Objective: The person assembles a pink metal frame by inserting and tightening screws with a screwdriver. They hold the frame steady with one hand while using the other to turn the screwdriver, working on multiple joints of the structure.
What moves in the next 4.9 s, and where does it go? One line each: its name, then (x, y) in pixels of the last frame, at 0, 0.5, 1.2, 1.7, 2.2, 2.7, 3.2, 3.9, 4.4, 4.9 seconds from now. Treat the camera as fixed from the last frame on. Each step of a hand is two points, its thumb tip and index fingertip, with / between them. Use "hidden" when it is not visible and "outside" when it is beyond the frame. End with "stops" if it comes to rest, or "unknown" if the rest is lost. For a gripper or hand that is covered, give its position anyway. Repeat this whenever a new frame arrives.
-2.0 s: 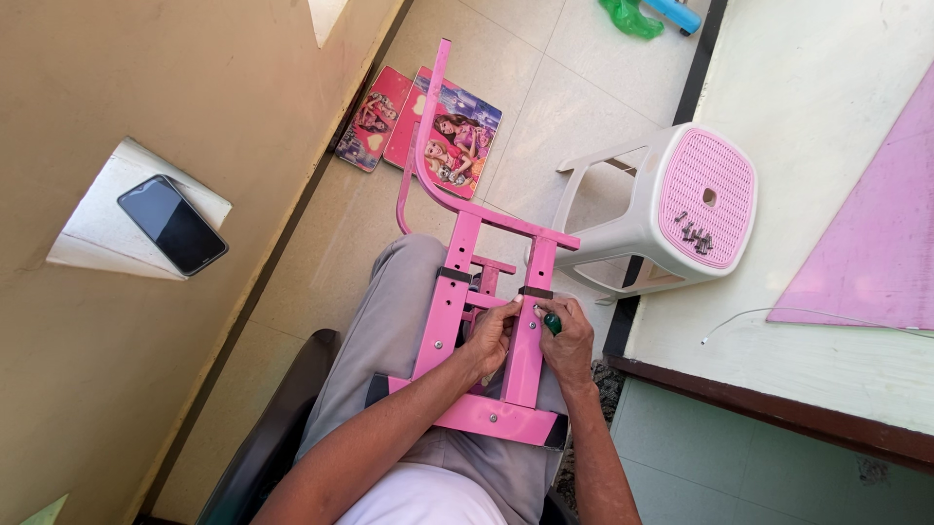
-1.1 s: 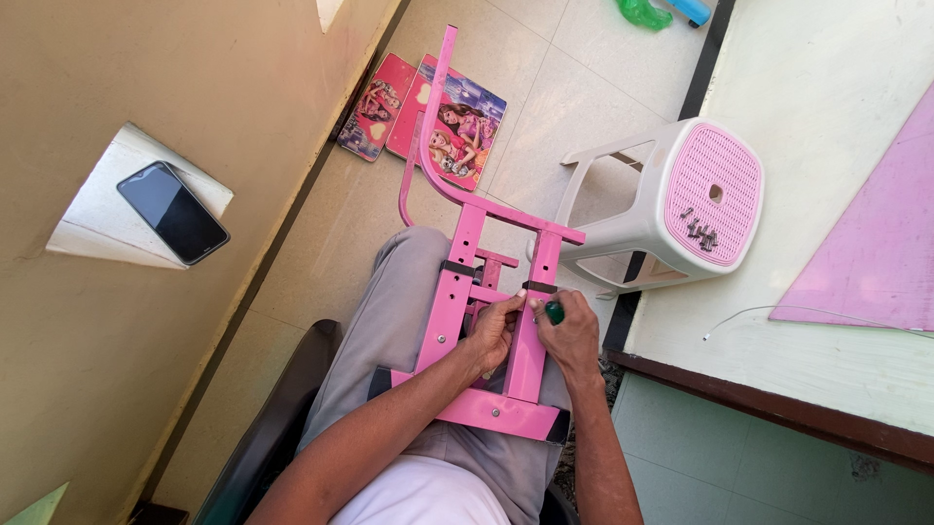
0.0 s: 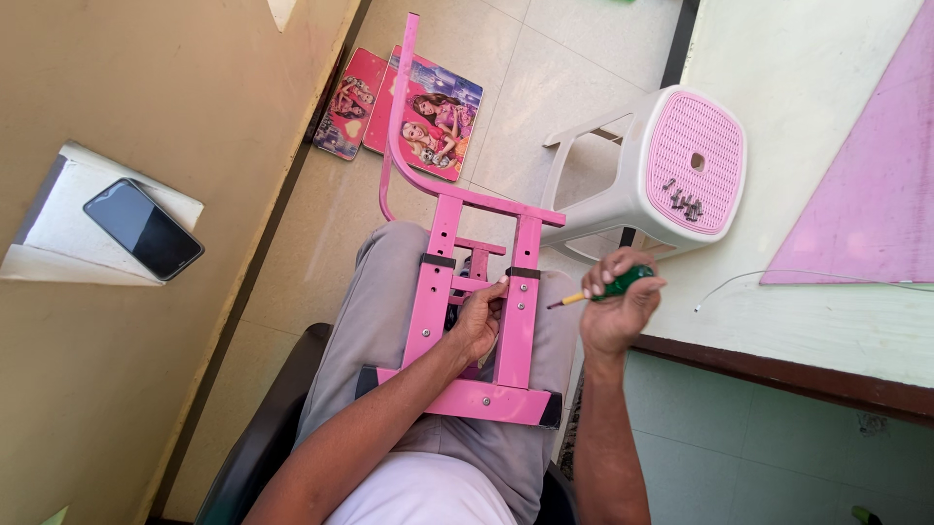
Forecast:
green-handled screwdriver: (604, 289) (571, 276) (571, 275) (570, 274) (564, 261) (565, 283) stops
right hand: (661, 282)/(620, 277) (614, 275)/(583, 274) (610, 271)/(579, 271) (608, 276)/(579, 273) (574, 245)/(568, 241) (575, 280)/(584, 262) (574, 273)/(593, 267) (566, 287)/(590, 275) (571, 285)/(573, 260) (568, 277)/(590, 269)

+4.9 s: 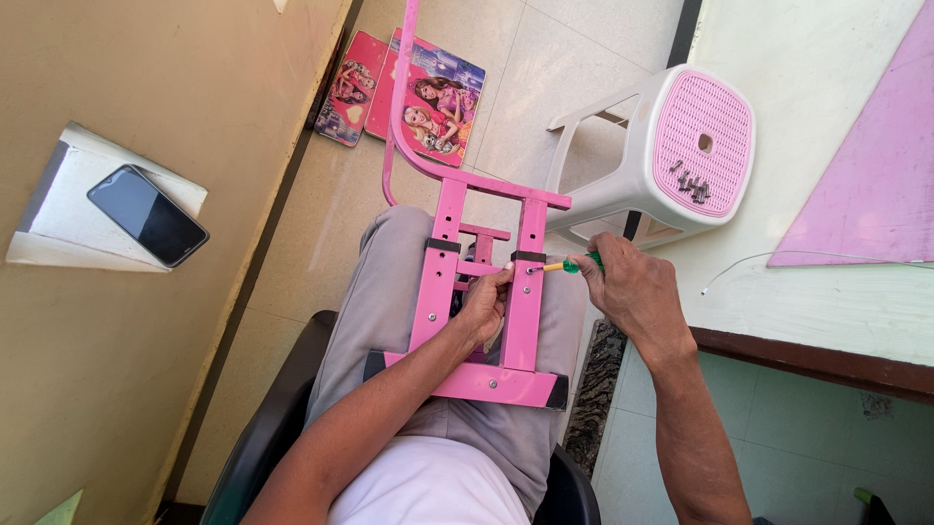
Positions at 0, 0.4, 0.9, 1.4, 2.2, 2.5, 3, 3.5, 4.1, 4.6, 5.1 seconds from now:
right hand: (572, 259)/(594, 250) (575, 272)/(575, 253) (574, 265)/(577, 243) (562, 272)/(585, 259) (588, 278)/(591, 259) (564, 276)/(591, 266) (574, 271)/(592, 252) (595, 273)/(581, 250) (586, 270)/(583, 246) (579, 258)/(592, 249) (584, 268)/(591, 244)

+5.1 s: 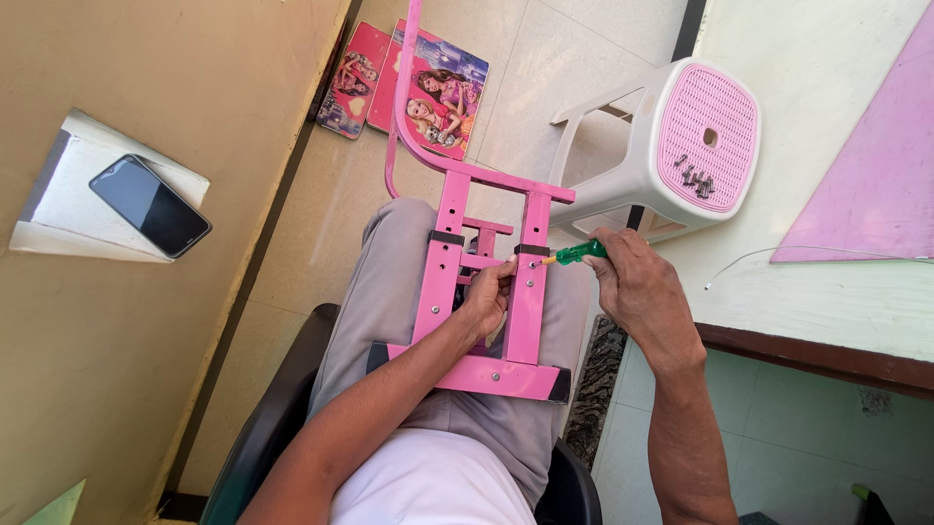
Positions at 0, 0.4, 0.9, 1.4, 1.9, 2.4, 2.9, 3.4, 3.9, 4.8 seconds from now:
green-handled screwdriver: (572, 254) (571, 258) (569, 260) (568, 256) (567, 261) (575, 264) (572, 259) (555, 270) (576, 263) (577, 260)
right hand: (588, 260)/(596, 236) (579, 252)/(617, 270) (584, 269)/(590, 250) (574, 257)/(595, 249) (573, 264)/(587, 253) (587, 277)/(587, 249) (579, 260)/(601, 261) (588, 292)/(581, 273) (579, 260)/(595, 250) (586, 263)/(598, 264)

